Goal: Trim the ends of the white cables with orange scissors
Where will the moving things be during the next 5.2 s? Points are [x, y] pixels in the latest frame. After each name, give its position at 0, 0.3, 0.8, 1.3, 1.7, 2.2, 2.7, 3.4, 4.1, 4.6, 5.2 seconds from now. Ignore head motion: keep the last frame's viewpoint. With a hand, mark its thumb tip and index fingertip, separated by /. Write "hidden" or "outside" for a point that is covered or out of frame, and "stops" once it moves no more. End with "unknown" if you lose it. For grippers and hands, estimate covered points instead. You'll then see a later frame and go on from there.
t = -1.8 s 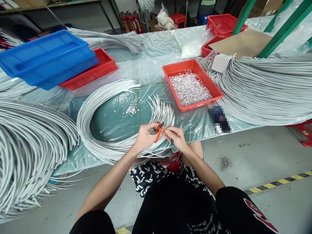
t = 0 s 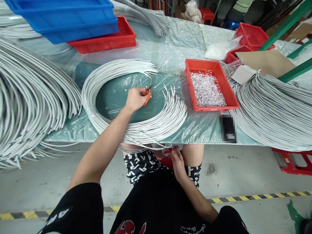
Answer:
orange scissors: [148, 95] [149, 95] [150, 98] [150, 99] [166, 118] [168, 129] [169, 130] [169, 131] [167, 133] [171, 127] [171, 127]
white cable: hidden hidden [183, 122] [184, 126] [179, 124] [180, 126] [180, 127] [179, 129] [177, 130] [181, 130] [179, 132]
left hand: [151, 94]/[146, 99] [151, 95]/[148, 100] [153, 96]/[147, 101] [154, 97]/[148, 101] [172, 120]/[165, 120] [173, 131]/[161, 132] [175, 132]/[162, 132] [176, 132]/[162, 132] [174, 134]/[159, 135] [178, 131]/[170, 131] [183, 134]/[176, 133]
right hand: [173, 150]/[175, 145] [178, 149]/[172, 148] [183, 118]/[186, 124] [191, 120]/[186, 118] [184, 120]/[177, 127] [185, 122]/[178, 127] [185, 124]/[178, 130] [185, 125]/[178, 130] [182, 126]/[176, 132] [185, 127]/[179, 132] [184, 131]/[178, 136]

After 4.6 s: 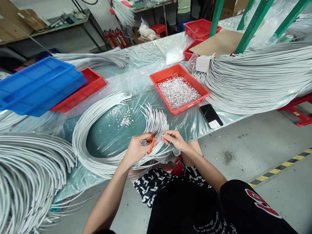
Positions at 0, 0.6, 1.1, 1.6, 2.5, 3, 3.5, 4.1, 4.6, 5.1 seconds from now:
orange scissors: [152, 141] [151, 141] [147, 136] [119, 115] [120, 118] [120, 119] [121, 119] [122, 119] [124, 119] [126, 120]
white cable: [161, 139] [161, 141] [161, 140] [162, 138] [164, 144] [166, 167] [167, 160] hidden hidden hidden
left hand: [159, 141]/[154, 144] [163, 142]/[160, 143] [158, 136]/[154, 140] [124, 114]/[123, 118] [121, 118]/[120, 122] unknown
right hand: [163, 135]/[162, 142] [163, 139]/[162, 145] [161, 139]/[161, 143] [163, 135]/[161, 139] [165, 132]/[164, 136] [175, 153]/[172, 160] [176, 149]/[173, 152] [169, 134]/[168, 134] [169, 130]/[169, 125] [168, 130]/[169, 125]

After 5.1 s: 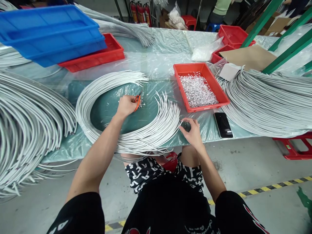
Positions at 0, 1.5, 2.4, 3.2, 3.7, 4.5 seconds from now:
orange scissors: [138, 101] [145, 105] [159, 134] [158, 136] [158, 135] [163, 141]
white cable: [178, 129] [172, 129] [171, 132] stops
left hand: [141, 101]/[138, 104] [153, 107]/[147, 111] [165, 135]/[153, 139] [164, 138]/[156, 141] [163, 136]/[155, 139] [169, 141]/[158, 147]
right hand: [180, 126]/[182, 121] [176, 125]/[170, 129] [174, 129]/[168, 134] [173, 132]/[170, 140] [173, 131]/[169, 137] [173, 133]/[169, 133]

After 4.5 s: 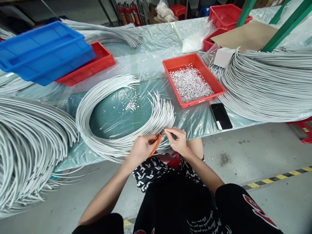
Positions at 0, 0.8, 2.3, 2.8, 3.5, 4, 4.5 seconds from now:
orange scissors: [157, 141] [159, 139] [158, 131] [159, 131] [154, 131] [158, 134] [158, 134]
left hand: [163, 140]/[153, 147] [166, 140]/[164, 140] [168, 129]/[165, 129] [169, 129]/[165, 131] [163, 128]/[162, 128] [165, 132]/[162, 135] [164, 132]/[163, 134]
right hand: [166, 132]/[162, 133] [167, 129]/[164, 133] [169, 128]/[167, 131] [169, 127]/[167, 135] stops

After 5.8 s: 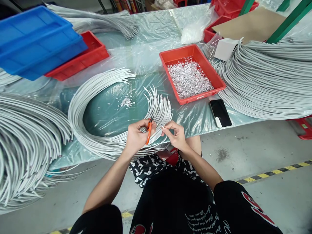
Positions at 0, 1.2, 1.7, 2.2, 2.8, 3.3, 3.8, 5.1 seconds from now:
orange scissors: [149, 131] [127, 100] [128, 102] [130, 103] [131, 103] [131, 103] hidden [146, 135]
white cable: [162, 130] [167, 154] [162, 152] hidden hidden hidden hidden hidden
white cable: hidden hidden hidden hidden [171, 125] [168, 124] [161, 123] [158, 130]
left hand: [156, 127]/[155, 129] [129, 100]/[127, 104] [131, 101]/[129, 105] [132, 103]/[130, 107] stops
right hand: [163, 129]/[163, 133] [173, 148]/[171, 151] [170, 148]/[170, 148] [175, 117]/[172, 113] [171, 121]/[175, 116] [165, 120]/[170, 123] [163, 119]/[158, 122] [158, 126]/[157, 133]

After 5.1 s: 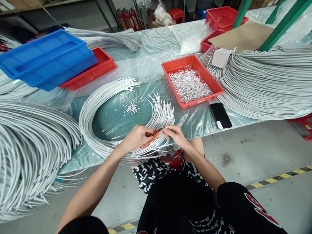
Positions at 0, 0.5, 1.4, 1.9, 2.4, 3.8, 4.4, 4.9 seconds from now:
orange scissors: [152, 137] [151, 138] [150, 132] [155, 134] [157, 136] [132, 108] [155, 133] [155, 133]
left hand: [160, 136]/[147, 141] [160, 137]/[146, 143] [157, 132]/[154, 132] [157, 132]/[157, 134] [156, 134]/[157, 136] [138, 108]/[136, 110] [163, 132]/[158, 135] [160, 132]/[154, 137]

